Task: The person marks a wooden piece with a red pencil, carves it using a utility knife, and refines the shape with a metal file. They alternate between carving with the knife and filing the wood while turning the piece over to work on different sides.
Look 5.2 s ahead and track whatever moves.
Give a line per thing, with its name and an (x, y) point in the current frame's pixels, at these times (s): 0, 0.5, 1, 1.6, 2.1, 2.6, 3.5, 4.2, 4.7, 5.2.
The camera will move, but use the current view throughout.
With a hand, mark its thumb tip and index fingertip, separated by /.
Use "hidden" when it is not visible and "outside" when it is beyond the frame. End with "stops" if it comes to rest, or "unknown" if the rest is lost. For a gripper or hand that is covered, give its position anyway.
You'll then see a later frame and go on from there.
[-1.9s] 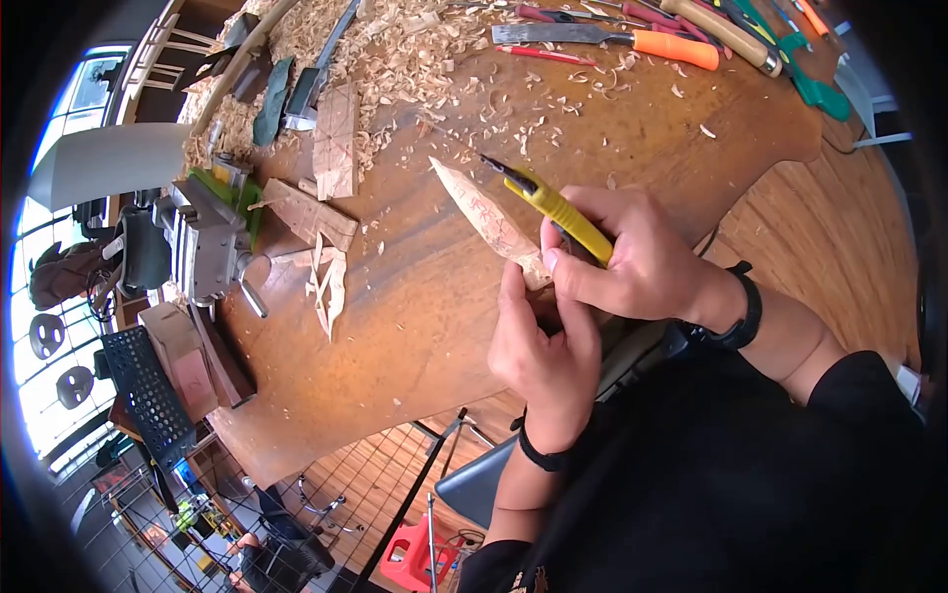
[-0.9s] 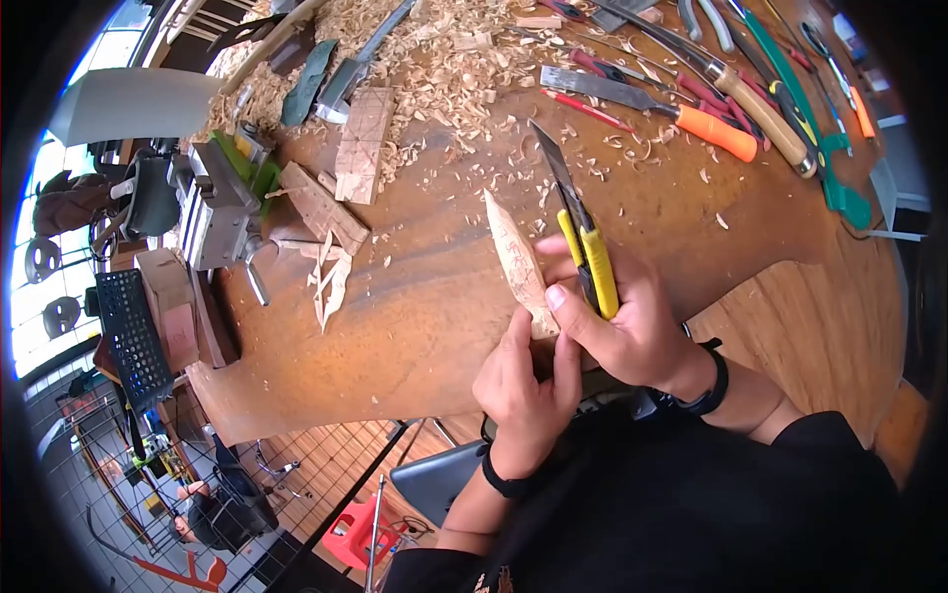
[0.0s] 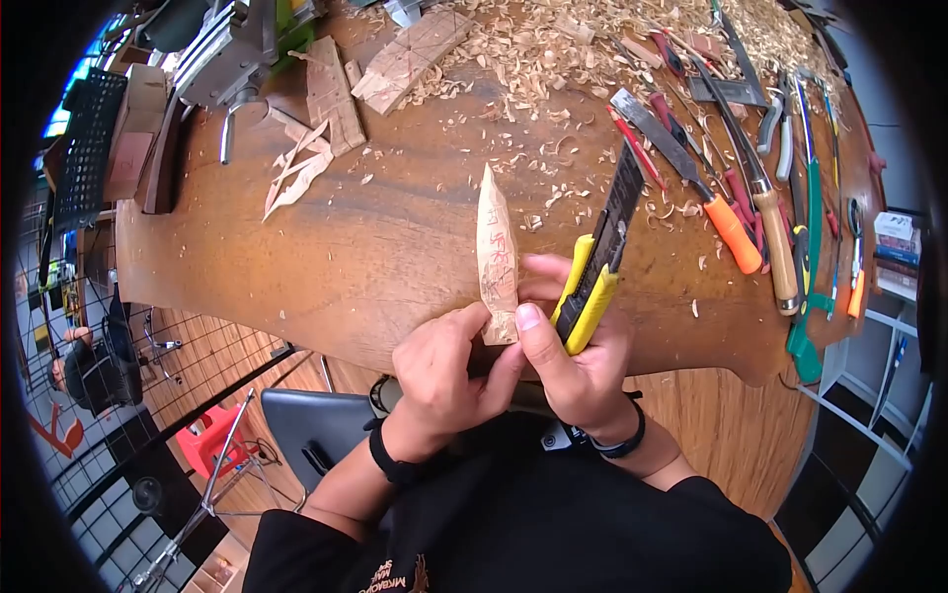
pointed carved wooden piece: (496, 255) (538, 272) (518, 273) (528, 265) (378, 184) (357, 163) (348, 131) (446, 248) (433, 239) (459, 252)
yellow utility knife: (597, 267) (610, 265) (626, 268) (618, 265) (601, 280) (591, 282) (582, 279) (583, 270) (524, 300) (530, 300)
left hand: (519, 341)/(489, 311) (503, 324)/(493, 296) (496, 330)/(497, 314) (528, 353)/(512, 305) (384, 244)/(385, 234) (295, 193)/(311, 180) (323, 96)/(307, 81) (434, 307)/(420, 301) (440, 301)/(411, 271) (451, 308)/(422, 274)
right hand: (521, 313)/(527, 260) (533, 316)/(538, 260) (548, 308)/(554, 270) (536, 313)/(546, 278) (540, 302)/(537, 276) (538, 308)/(536, 286) (536, 312)/(533, 289) (522, 309)/(522, 286) (501, 335)/(528, 286) (513, 335)/(540, 288)

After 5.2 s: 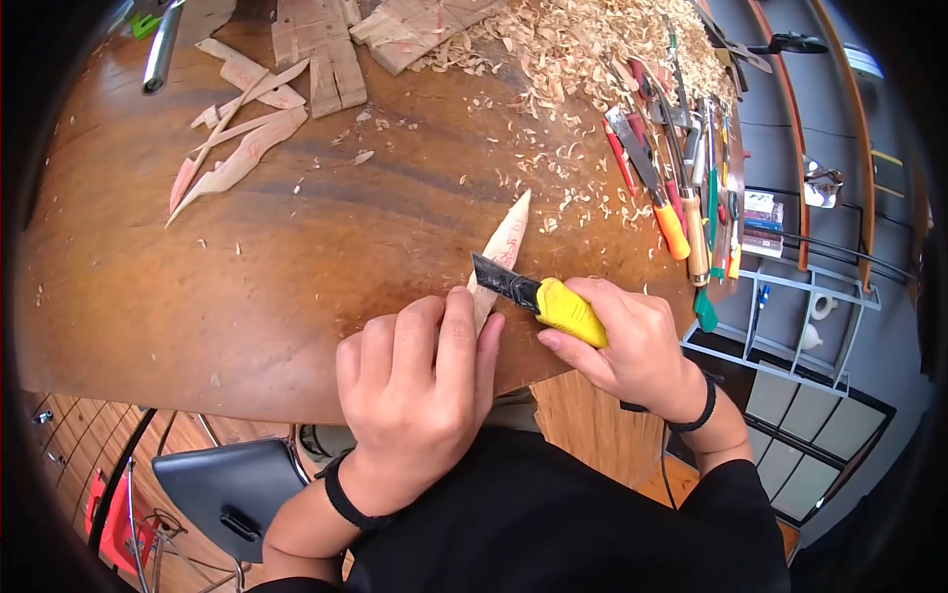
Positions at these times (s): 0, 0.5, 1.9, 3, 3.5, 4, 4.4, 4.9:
pointed carved wooden piece: (498, 259) (499, 274) (508, 284) (503, 272) (491, 269) (491, 270) (491, 257) (497, 263)
yellow utility knife: (555, 304) (556, 313) (544, 340) (548, 333) (535, 326) (545, 332) (527, 299) (546, 305)
left hand: (480, 325)/(459, 290) (477, 332)/(463, 301) (490, 352)/(489, 341) (478, 328)/(489, 292) (477, 329)/(483, 298) (469, 327)/(469, 278) (479, 322)/(466, 274) (491, 311)/(476, 282)
right hand: (539, 341)/(566, 291) (542, 350)/(572, 305) (548, 377)/(582, 345) (548, 364)/(589, 347) (531, 349)/(578, 339) (541, 354)/(582, 344) (518, 328)/(565, 320) (531, 329)/(575, 324)

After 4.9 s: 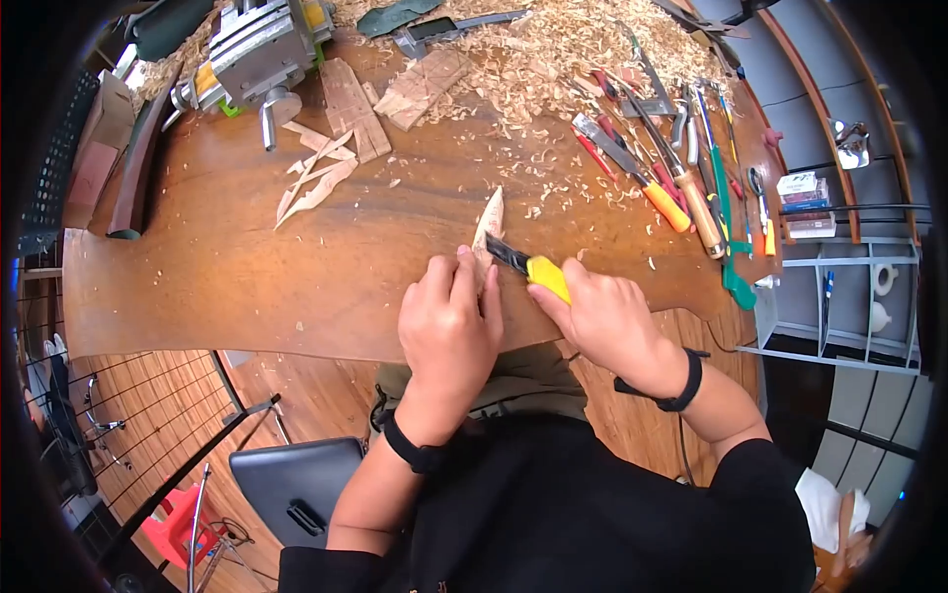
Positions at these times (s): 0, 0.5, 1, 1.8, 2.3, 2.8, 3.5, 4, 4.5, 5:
pointed carved wooden piece: (486, 237) (486, 238) (487, 236) (493, 248) (493, 236) (490, 166) (487, 245) (497, 255) (502, 256) (511, 264)
yellow utility knife: (541, 273) (536, 267) (535, 264) (539, 236) (564, 204) (580, 203) (544, 278) (547, 275) (552, 259) (561, 288)
left hand: (488, 273)/(471, 251) (488, 276)/(471, 250) (489, 278)/(475, 255) (492, 281)/(478, 260) (479, 268)/(476, 257) (416, 209)/(522, 183) (480, 264)/(486, 252) (488, 271)/(493, 278) (497, 279)/(500, 287) (505, 287)/(503, 287)
right hand: (529, 291)/(571, 288) (527, 287)/(569, 285) (526, 278)/(570, 279) (532, 263)/(574, 264) (555, 222)/(582, 240) (574, 213)/(576, 235) (536, 303)/(572, 292) (539, 297)/(579, 291) (543, 279)/(584, 278) (554, 307)/(593, 302)

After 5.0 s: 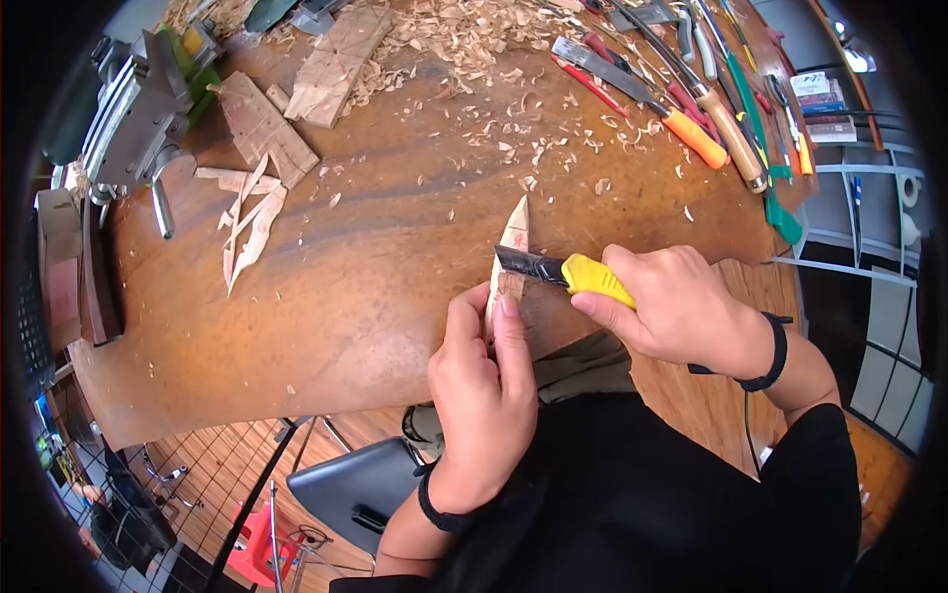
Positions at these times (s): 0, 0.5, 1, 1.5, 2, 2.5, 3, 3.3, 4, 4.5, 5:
pointed carved wooden piece: (510, 264) (505, 264) (504, 271) (503, 263) (523, 271) (526, 274) (516, 269) (519, 272) (520, 274) (515, 267) (498, 269)
yellow utility knife: (581, 276) (566, 268) (552, 249) (548, 272) (568, 253) (578, 294) (564, 277) (575, 280) (583, 246) (561, 294) (566, 298)
left hand: (506, 299)/(506, 294) (502, 298)/(500, 292) (509, 302)/(498, 293) (510, 297)/(503, 296) (528, 307)/(519, 309) (521, 306)/(523, 310) (516, 302)/(523, 308) (520, 303)/(524, 309) (511, 300)/(526, 317) (496, 295)/(521, 311) (477, 295)/(512, 303)
right hand: (575, 307)/(624, 284) (564, 300)/(615, 284) (553, 286)/(600, 270) (551, 303)/(599, 288) (569, 285)/(614, 277) (585, 321)/(624, 307) (570, 305)/(611, 296) (582, 300)/(619, 292) (580, 278)/(624, 272) (566, 326)/(608, 316) (567, 328)/(608, 312)

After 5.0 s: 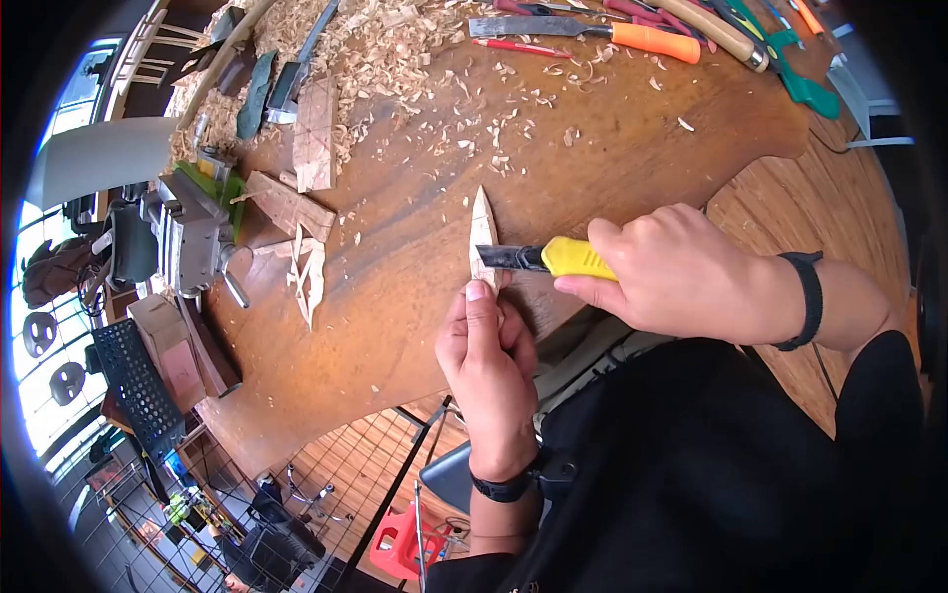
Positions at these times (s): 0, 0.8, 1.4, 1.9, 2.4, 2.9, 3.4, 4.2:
pointed carved wooden piece: (484, 252) (499, 263) (502, 207) (521, 198) (535, 199) (551, 194) (546, 199) (542, 198)
yellow utility knife: (563, 258) (551, 208) (559, 162) (579, 153) (576, 156) (594, 142) (587, 145) (586, 159)
left hand: (470, 281)/(510, 277) (476, 288)/(515, 284) (469, 249)/(513, 256) (519, 244)/(531, 236) (552, 235)/(524, 221) (580, 240)/(531, 215) (564, 241)/(523, 217) (555, 239)/(521, 226)
right hand: (566, 287)/(618, 259) (559, 238)/(609, 221) (524, 226)/(504, 189) (544, 220)/(520, 179) (544, 218)/(510, 175) (565, 193)/(516, 157) (551, 204)/(510, 153) (557, 199)/(511, 174)

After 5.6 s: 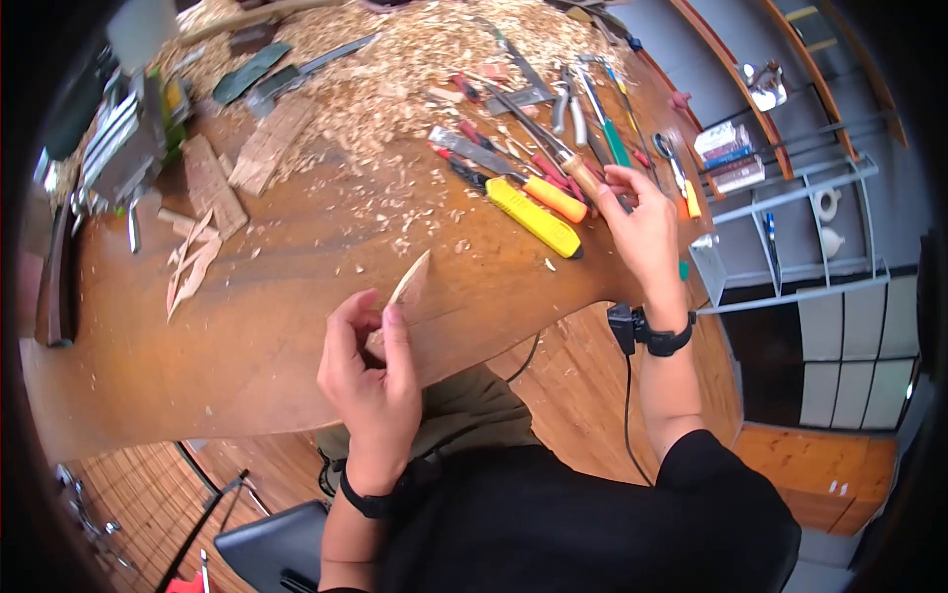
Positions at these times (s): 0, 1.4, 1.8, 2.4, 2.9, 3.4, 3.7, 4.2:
pointed carved wooden piece: (401, 299) (411, 284) stops
small red-handled metal file: (535, 159) (535, 159) (535, 159) (532, 150) (517, 277) (449, 295) (434, 278) (437, 297)
left hand: (392, 310)/(376, 297) (394, 293)/(382, 294) (394, 296)/(385, 298) (395, 289)/(390, 295) (401, 302)/(385, 293) (409, 313)/(392, 280) stops
right hand: (602, 189)/(609, 170) (630, 197)/(628, 186) (578, 185)/(577, 178) (569, 185)/(576, 168) (527, 286)/(527, 292) (481, 329)/(456, 286) (470, 324)/(433, 277) (476, 342)/(434, 293)

